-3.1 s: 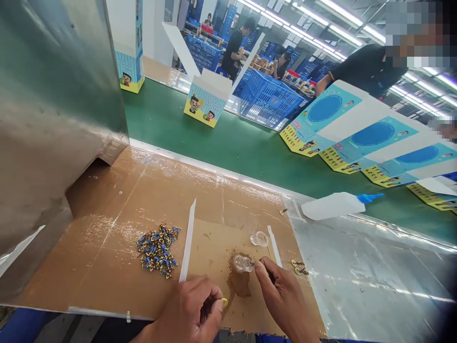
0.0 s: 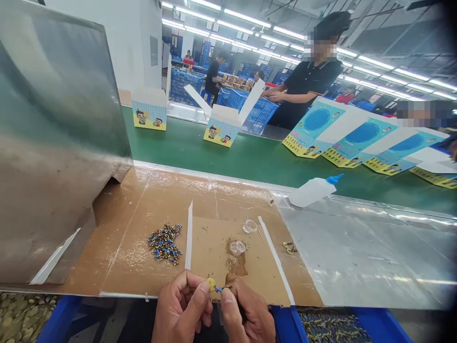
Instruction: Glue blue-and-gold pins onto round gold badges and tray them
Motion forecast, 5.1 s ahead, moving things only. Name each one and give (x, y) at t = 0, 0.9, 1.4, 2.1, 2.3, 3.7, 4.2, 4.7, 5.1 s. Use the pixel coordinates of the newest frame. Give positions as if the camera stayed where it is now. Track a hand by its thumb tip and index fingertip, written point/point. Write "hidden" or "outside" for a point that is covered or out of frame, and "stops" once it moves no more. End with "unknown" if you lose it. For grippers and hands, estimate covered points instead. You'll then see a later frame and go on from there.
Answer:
round gold badge: (211, 284) (208, 288) (205, 287) (203, 281) (201, 287) (198, 284) stops
blue-and-gold pin: hidden (212, 290) (207, 291) (206, 285) (205, 296) (200, 286) stops
left hand: (212, 279)/(207, 300) (207, 287)/(208, 301) (198, 293)/(202, 304) (197, 288)/(204, 289) (193, 297)/(204, 288) (189, 292)/(199, 298) unknown

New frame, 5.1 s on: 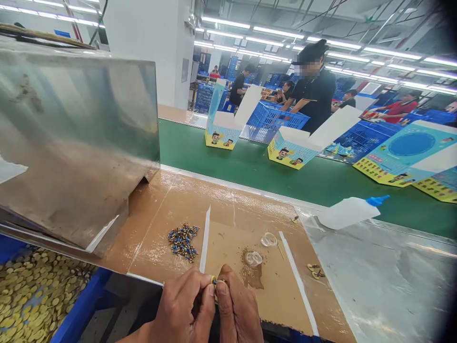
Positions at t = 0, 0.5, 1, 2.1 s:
round gold badge: (214, 280) (213, 282) (209, 282) (202, 295)
blue-and-gold pin: (216, 282) (217, 280) (216, 282) (198, 286)
left hand: (206, 285)/(215, 291) (206, 277)/(207, 305) (206, 270)/(205, 301) (198, 288)/(195, 307)
right hand: (220, 284)/(211, 298) (223, 270)/(232, 302) (217, 269)/(218, 309) (220, 289)/(219, 321)

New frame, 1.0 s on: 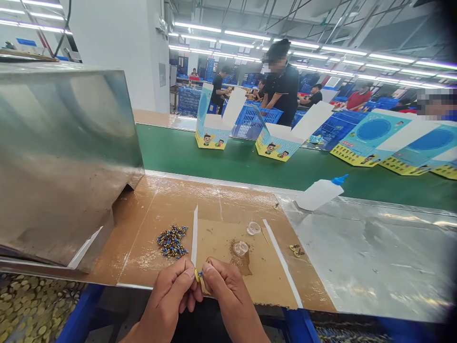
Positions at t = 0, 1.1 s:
round gold badge: (196, 275) (190, 288)
blue-and-gold pin: (201, 273) (186, 281)
left hand: (192, 264)/(194, 293) (186, 282)/(184, 301)
right hand: (201, 261)/(204, 298) (205, 278)/(207, 309)

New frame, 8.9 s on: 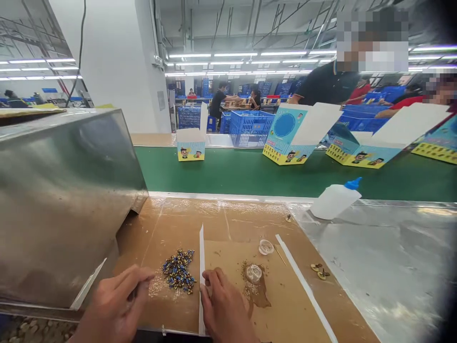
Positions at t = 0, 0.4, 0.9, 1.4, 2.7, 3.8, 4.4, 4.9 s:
pile of blue-and-gold pins: (179, 271) (187, 275) (179, 271) (181, 273) (188, 276) (180, 270) stops
left hand: (144, 279)/(151, 280) (187, 262)/(190, 246) unknown
right hand: (207, 284)/(200, 278) (200, 261)/(189, 249) (181, 267)/(184, 256) (183, 269)/(186, 259) (207, 274)/(202, 280) (217, 281)/(213, 284) (216, 283)/(219, 309) (209, 299)/(212, 319)

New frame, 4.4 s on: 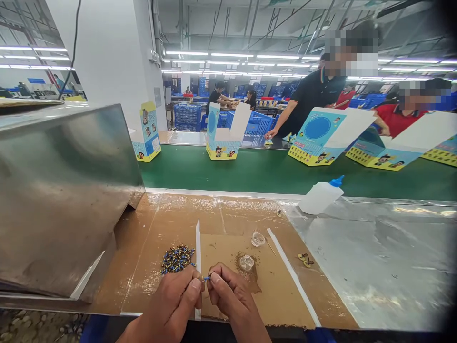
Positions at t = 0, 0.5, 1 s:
left hand: (197, 281)/(201, 300) (200, 285)/(197, 295) (197, 283)/(199, 290)
right hand: (212, 269)/(214, 293) (205, 284)/(208, 301) (216, 283)/(221, 304)

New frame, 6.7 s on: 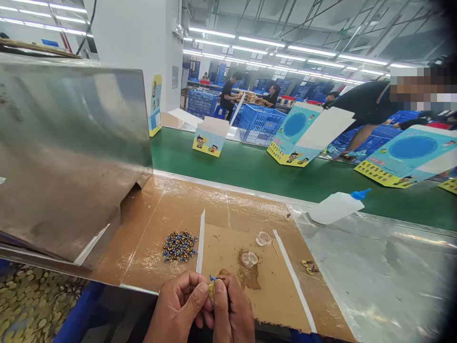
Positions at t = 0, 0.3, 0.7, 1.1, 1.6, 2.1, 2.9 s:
blue-and-gold pin: (213, 278) (214, 284) (213, 290) (214, 292) (216, 299) (221, 307) (208, 307)
round gold badge: (211, 289) (209, 288) (210, 299) (211, 302) (215, 311) (220, 321) (206, 318)
left hand: (211, 283)/(210, 298) (212, 284)/(208, 297) (211, 291)/(205, 302) (213, 290)/(208, 310) (217, 300)/(207, 320) (224, 311)/(212, 336) (207, 307)/(200, 332)
right hand: (220, 281)/(214, 304) (222, 284)/(211, 304) (219, 295)/(207, 307) (223, 299)/(209, 317) (225, 301)/(215, 326) (230, 309)/(221, 339) (215, 309)/(212, 339)

